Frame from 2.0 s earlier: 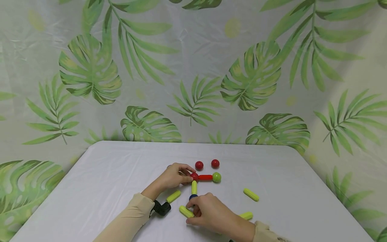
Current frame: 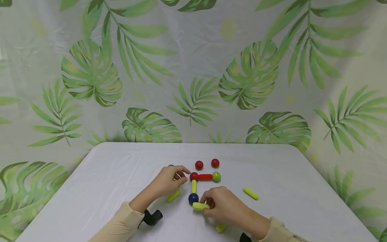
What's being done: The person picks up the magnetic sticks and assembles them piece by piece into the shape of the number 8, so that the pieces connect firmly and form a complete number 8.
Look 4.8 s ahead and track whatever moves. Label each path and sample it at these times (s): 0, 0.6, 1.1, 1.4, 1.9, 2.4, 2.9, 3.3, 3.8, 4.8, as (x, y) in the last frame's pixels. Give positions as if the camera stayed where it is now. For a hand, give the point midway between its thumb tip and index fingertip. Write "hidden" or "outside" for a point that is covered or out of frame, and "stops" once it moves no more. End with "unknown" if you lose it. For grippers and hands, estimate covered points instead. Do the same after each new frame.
yellow-green magnetic stick: (201, 206) (210, 201) (210, 199) (208, 200) stops
left hand: (192, 177) (195, 194) (198, 198) stops
right hand: (204, 208) (213, 202) (213, 200) (211, 200) (210, 200) (210, 200) (210, 197) (208, 182) (193, 164) (176, 164)

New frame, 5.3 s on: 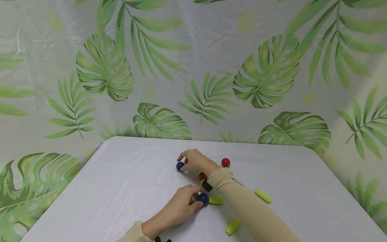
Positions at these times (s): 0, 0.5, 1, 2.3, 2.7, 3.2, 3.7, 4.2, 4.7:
blue magnetic ball: (181, 167) (181, 167) (181, 166) (209, 170) (220, 180) (231, 195) (232, 200) stops
right hand: (183, 165) (183, 167) (183, 166) (210, 170) (222, 181) (232, 194) (234, 200) stops

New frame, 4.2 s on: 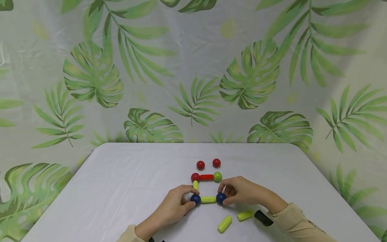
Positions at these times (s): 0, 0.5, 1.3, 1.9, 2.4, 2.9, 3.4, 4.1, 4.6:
yellow-green magnetic stick: (225, 224) (225, 224) (225, 224) (225, 224) (225, 224) (225, 224) (224, 224) (228, 221) (226, 204)
left hand: (200, 199) (200, 198) (200, 198) (200, 192) (200, 181) stops
right hand: (223, 198) (223, 197) (223, 198) (228, 192) (234, 202) (227, 226) (225, 228) (227, 222) (227, 205)

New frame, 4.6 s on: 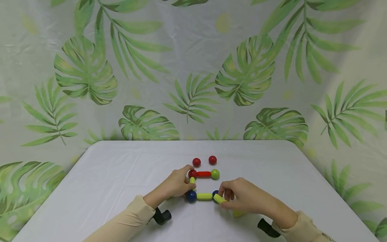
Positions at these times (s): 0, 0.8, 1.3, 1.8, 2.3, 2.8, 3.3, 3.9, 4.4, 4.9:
yellow-green magnetic stick: (221, 201) (218, 182) (217, 182) (216, 183) stops
left hand: (198, 178) (198, 178) (198, 178) (198, 178) (198, 178) (198, 177) (198, 177) (197, 176) (197, 176) (187, 170)
right hand: (222, 202) (220, 182) (220, 182) (218, 182) (218, 184) (218, 184) (218, 184) (218, 184) (219, 183) (217, 180)

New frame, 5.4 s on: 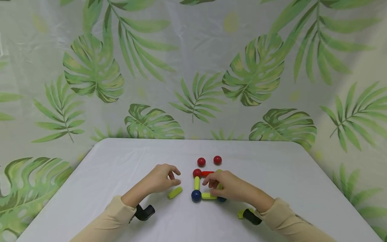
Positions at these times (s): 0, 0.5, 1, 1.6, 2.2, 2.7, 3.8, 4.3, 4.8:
yellow-green magnetic stick: (175, 192) (175, 192) (176, 191) (175, 193) (176, 197) (177, 204) (190, 214) (193, 212) (195, 210)
left hand: (183, 179) (182, 186) (181, 190) (180, 193) (180, 196) (182, 202) (194, 210) (198, 208) (199, 207)
right hand: (209, 189) (203, 194) (199, 194) stops

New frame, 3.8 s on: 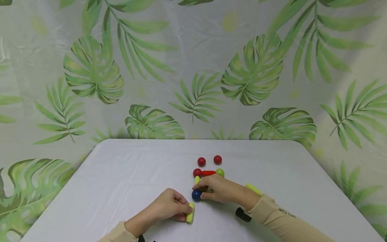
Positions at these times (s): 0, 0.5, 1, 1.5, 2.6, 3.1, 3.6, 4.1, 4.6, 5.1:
left hand: (195, 209) (198, 207) (199, 206) (199, 205) (199, 204) (195, 192) (201, 189) stops
right hand: (199, 193) (199, 193) (199, 193) (199, 193) (200, 193) (206, 182) (209, 162) (205, 159) (203, 160) (201, 161)

